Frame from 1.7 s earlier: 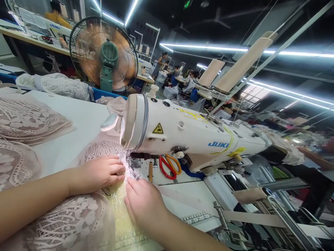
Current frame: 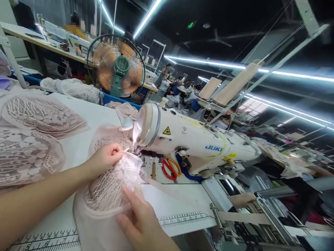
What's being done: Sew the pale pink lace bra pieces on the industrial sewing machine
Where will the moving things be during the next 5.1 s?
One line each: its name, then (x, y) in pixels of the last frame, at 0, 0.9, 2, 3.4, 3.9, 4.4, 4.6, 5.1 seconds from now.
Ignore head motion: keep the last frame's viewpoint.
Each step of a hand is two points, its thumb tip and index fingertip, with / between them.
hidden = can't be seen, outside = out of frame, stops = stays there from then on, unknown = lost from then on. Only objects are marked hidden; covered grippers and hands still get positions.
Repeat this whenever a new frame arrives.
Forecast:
pale pink lace bra piece: (109, 174) (111, 173) (116, 166) (121, 164) (123, 158) (123, 152) (121, 147) (119, 142)
right hand: (125, 209)/(124, 190) (133, 190)/(131, 184) (144, 197)/(137, 191) (144, 195)/(135, 166) (157, 217)/(145, 211) (149, 211)/(142, 208) (150, 204)/(145, 205) (148, 194)/(140, 188)

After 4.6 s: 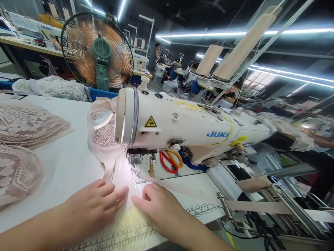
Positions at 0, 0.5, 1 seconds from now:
pale pink lace bra piece: (109, 148) (106, 142) (104, 134)
left hand: (116, 210)/(126, 203) (112, 186)/(125, 184) (110, 171)/(124, 172)
right hand: (147, 207)/(142, 208) (145, 195)/(136, 189) (144, 188)/(132, 173)

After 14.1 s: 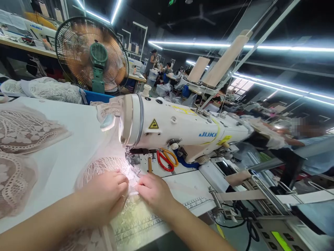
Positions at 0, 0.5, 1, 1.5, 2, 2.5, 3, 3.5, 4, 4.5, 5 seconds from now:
pale pink lace bra piece: (102, 202) (103, 202) (99, 195) (96, 186) (101, 182) (98, 186) (104, 184) (104, 183) (104, 180) (105, 179) (105, 177)
left hand: (120, 198)/(121, 200) (125, 186)/(124, 193) unknown
right hand: (139, 187)/(140, 194) (133, 194)/(135, 193) (129, 193)/(128, 170) (126, 192)/(128, 169) (130, 190)/(127, 170) (119, 220)/(119, 194) (132, 195)/(125, 188) (132, 201)/(126, 187) (132, 200)/(129, 186) (134, 193)/(129, 178) (134, 189)/(130, 181)

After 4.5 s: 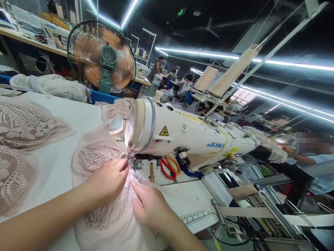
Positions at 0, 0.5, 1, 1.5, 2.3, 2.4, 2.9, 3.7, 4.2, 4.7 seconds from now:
pale pink lace bra piece: (105, 181) (106, 180) (106, 180) (108, 179) (114, 178) (115, 178) (117, 181) (120, 172) (117, 166) (117, 159)
left hand: (125, 174)/(126, 173) (124, 171)/(126, 169) (117, 184)/(118, 173) (96, 192)/(103, 162) (107, 151)/(110, 149) (108, 170)/(113, 164) (114, 199)/(117, 179) (117, 184)/(121, 176) (127, 225)/(133, 224) (124, 204)/(132, 203)
right hand: (135, 200)/(130, 183) (135, 195)/(131, 186) (137, 201)/(132, 193) (143, 204)/(132, 193) (141, 198)/(130, 169) (141, 199)/(130, 170) (140, 200)/(130, 177) (144, 205)/(132, 184) (154, 229)/(142, 224) (150, 211)/(144, 211)

